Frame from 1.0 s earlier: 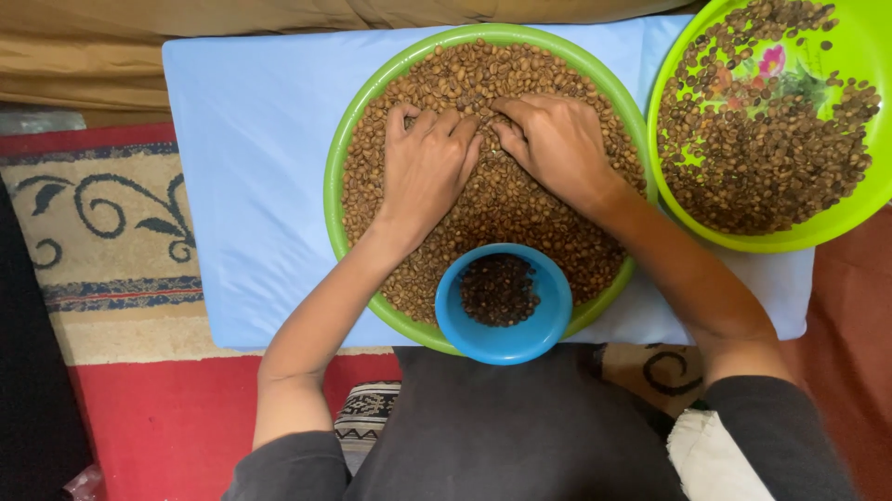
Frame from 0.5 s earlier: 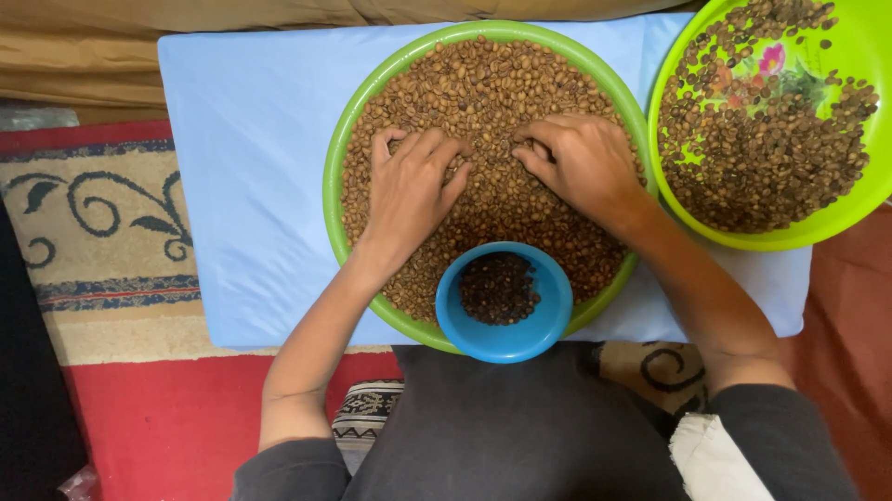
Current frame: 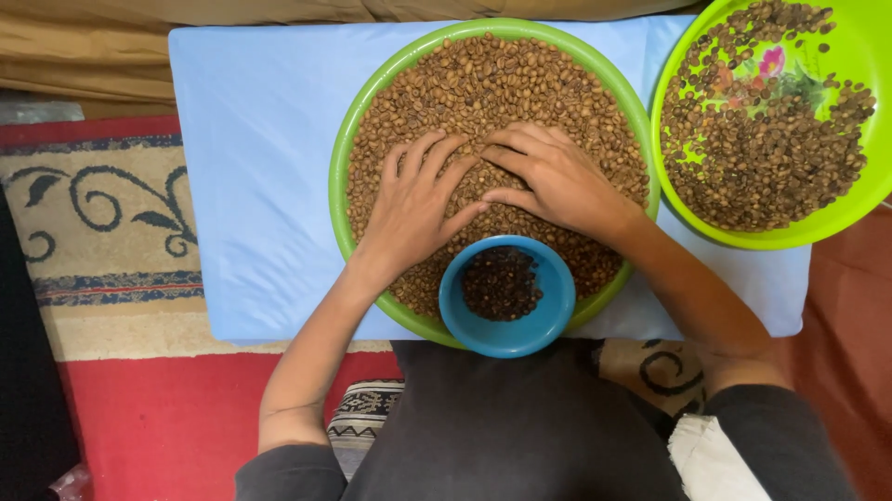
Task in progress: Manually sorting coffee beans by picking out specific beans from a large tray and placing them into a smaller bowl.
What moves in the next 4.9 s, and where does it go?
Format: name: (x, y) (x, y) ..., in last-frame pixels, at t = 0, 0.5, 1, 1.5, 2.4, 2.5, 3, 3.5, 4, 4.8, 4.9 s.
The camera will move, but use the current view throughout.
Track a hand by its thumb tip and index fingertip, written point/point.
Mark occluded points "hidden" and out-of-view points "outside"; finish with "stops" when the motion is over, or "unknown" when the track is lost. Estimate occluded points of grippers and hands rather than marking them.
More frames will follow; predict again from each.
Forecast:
dark coffee bean: hidden hidden hidden hidden hidden (513, 143) (512, 208) hidden hidden hidden hidden
left hand: (484, 201)/(471, 159) (440, 226)/(442, 211) (447, 192)/(452, 181) (440, 173)/(449, 166) (457, 183)/(461, 173) (455, 183)/(459, 174) (455, 203)/(453, 175) (449, 217)/(442, 173) (475, 204)/(472, 160) (476, 199)/(484, 182) (484, 199)/(489, 189)
right hand: (485, 198)/(484, 155) (529, 219)/(531, 194) (515, 154)/(518, 144) (518, 146)/(525, 143) (510, 140)/(520, 138) (515, 145)/(521, 136) (525, 206)/(515, 204) (497, 265)/(496, 264) (589, 206)/(593, 187) (546, 176)/(556, 173) (546, 170)/(551, 166)

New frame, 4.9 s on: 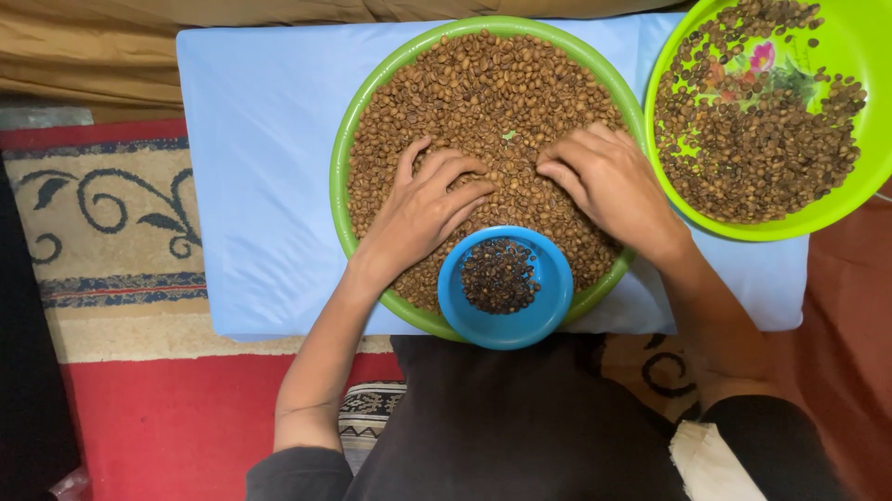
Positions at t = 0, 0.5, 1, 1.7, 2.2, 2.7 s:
left hand: (482, 198)/(488, 189) (500, 202)/(490, 196) (482, 190)/(491, 175) (478, 196)/(479, 183) (478, 197)/(475, 169) (478, 191)/(475, 166)
right hand: (543, 169)/(548, 166) (555, 192)/(563, 156) (506, 261)/(497, 256) (504, 259)/(503, 254) (545, 128)/(554, 117) (542, 146)/(542, 131)

